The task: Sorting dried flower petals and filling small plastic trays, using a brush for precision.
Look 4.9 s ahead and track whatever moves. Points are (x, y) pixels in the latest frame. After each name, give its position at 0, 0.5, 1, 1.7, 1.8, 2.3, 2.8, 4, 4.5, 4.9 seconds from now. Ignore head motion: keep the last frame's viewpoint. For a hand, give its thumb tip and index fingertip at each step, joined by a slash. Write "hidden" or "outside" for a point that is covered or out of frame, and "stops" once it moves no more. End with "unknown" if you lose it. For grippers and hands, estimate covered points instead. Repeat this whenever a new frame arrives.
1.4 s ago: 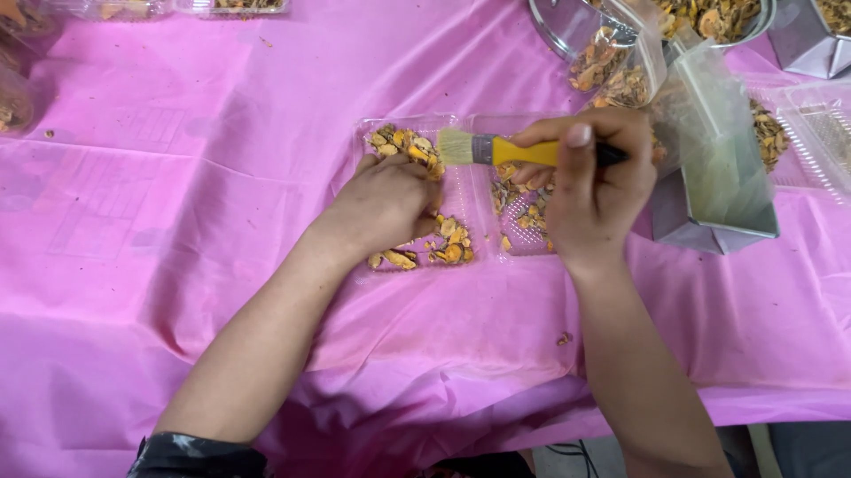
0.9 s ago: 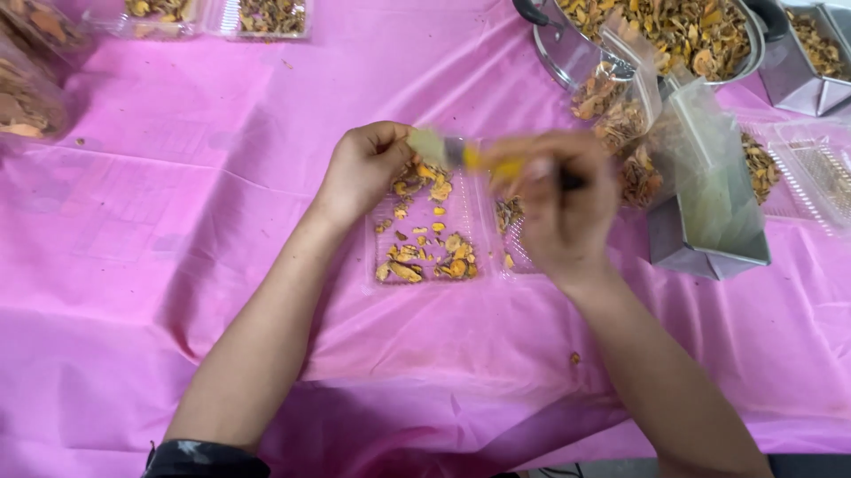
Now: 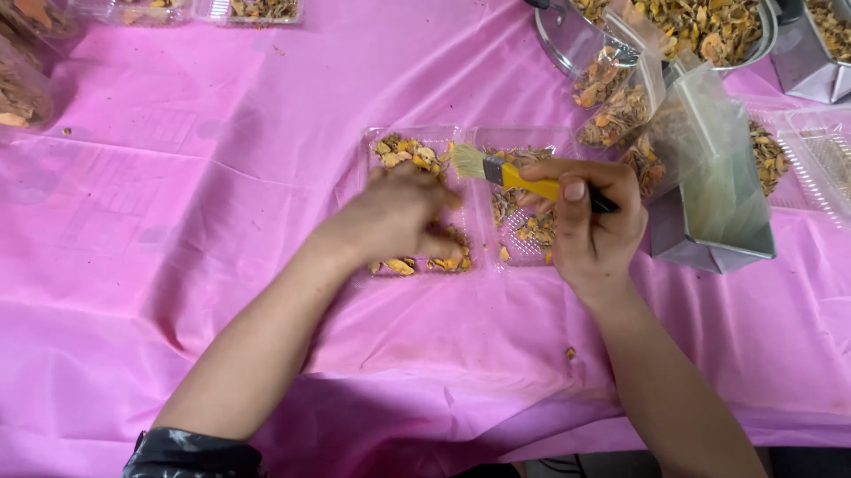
yellow-handled brush: (527, 179) (521, 195) (531, 186) (539, 184) (536, 185) (532, 185) (512, 198) (530, 192) (494, 209) (528, 190)
left hand: (464, 248)/(455, 207) (449, 214)/(452, 211) (437, 157)/(441, 158) (448, 239)/(432, 218) (442, 238)/(435, 224) (441, 207)/(433, 202) (428, 152)/(446, 134) (421, 211)/(421, 199) (427, 163)/(444, 149) (416, 148)/(435, 113)
right hand: (582, 185)/(565, 181) (585, 205)/(571, 198) (591, 206)/(589, 200) (589, 182)/(585, 179) (591, 186)/(579, 182) (593, 191)/(585, 185) (569, 197)/(565, 192) (599, 196)/(584, 189) (547, 210)/(537, 207) (577, 191)/(570, 186)

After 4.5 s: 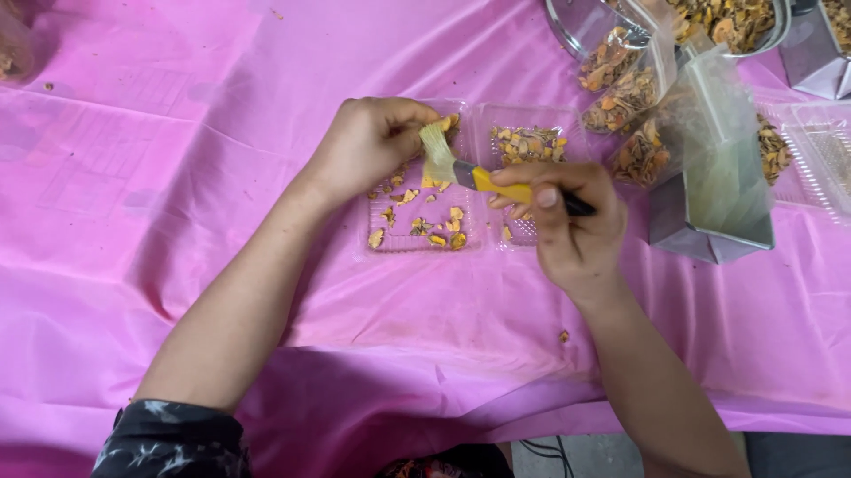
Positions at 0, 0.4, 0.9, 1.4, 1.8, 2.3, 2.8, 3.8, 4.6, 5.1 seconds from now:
yellow-handled brush: (500, 183) (536, 166) (542, 160) (532, 151) (512, 178) (554, 154) (544, 156) (540, 168) (534, 170) (532, 175)
dried yellow petal piece: (376, 239) (376, 239) (376, 239) (376, 239) (376, 239) (376, 239) (376, 239) (376, 239) (382, 232) (405, 181)
left hand: (430, 138)/(449, 124) (419, 123)/(440, 87) (390, 216)/(393, 208) (425, 140)/(427, 145) (453, 92)/(452, 96) (449, 209)/(425, 200) (443, 221)/(436, 214) (403, 119)/(415, 119) (373, 225)/(358, 217) (366, 186)/(358, 194)
right hand: (555, 186)/(544, 184) (587, 167)/(578, 164) (593, 160)/(582, 158) (601, 174)/(587, 165) (567, 181)/(560, 169) (608, 157)/(600, 149) (593, 158)/(588, 156) (596, 159)/(588, 161) (580, 163)/(570, 161) (576, 171)/(562, 165)

